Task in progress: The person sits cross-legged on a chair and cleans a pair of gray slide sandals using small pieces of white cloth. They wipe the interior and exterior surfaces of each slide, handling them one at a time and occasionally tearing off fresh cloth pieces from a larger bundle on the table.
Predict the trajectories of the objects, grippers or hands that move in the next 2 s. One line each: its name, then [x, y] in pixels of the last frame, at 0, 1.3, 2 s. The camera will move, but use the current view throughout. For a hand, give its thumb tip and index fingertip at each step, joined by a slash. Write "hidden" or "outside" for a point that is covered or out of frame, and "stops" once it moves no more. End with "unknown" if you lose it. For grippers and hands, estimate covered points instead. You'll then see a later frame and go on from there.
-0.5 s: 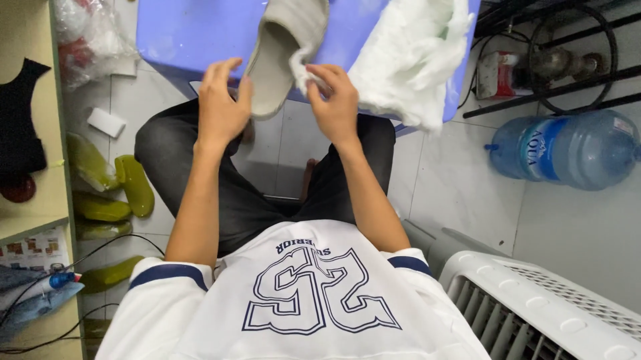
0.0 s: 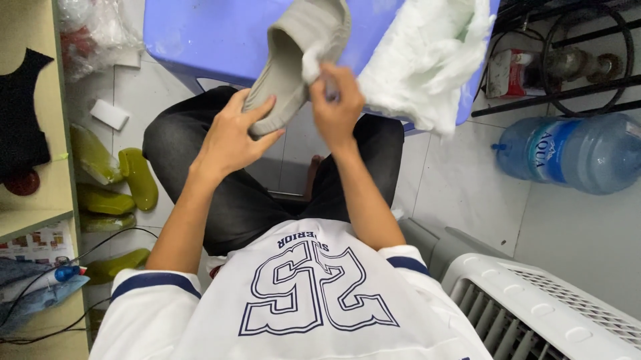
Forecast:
gray slide sandal: [293, 66] [286, 45] [285, 56]
small white cloth piece: [311, 65] [277, 65] [311, 40]
left hand: [280, 134]/[273, 99] [285, 83]/[255, 64] [281, 95]/[259, 72]
right hand: [324, 79]/[320, 70] [281, 80]/[281, 80] [312, 48]/[315, 34]

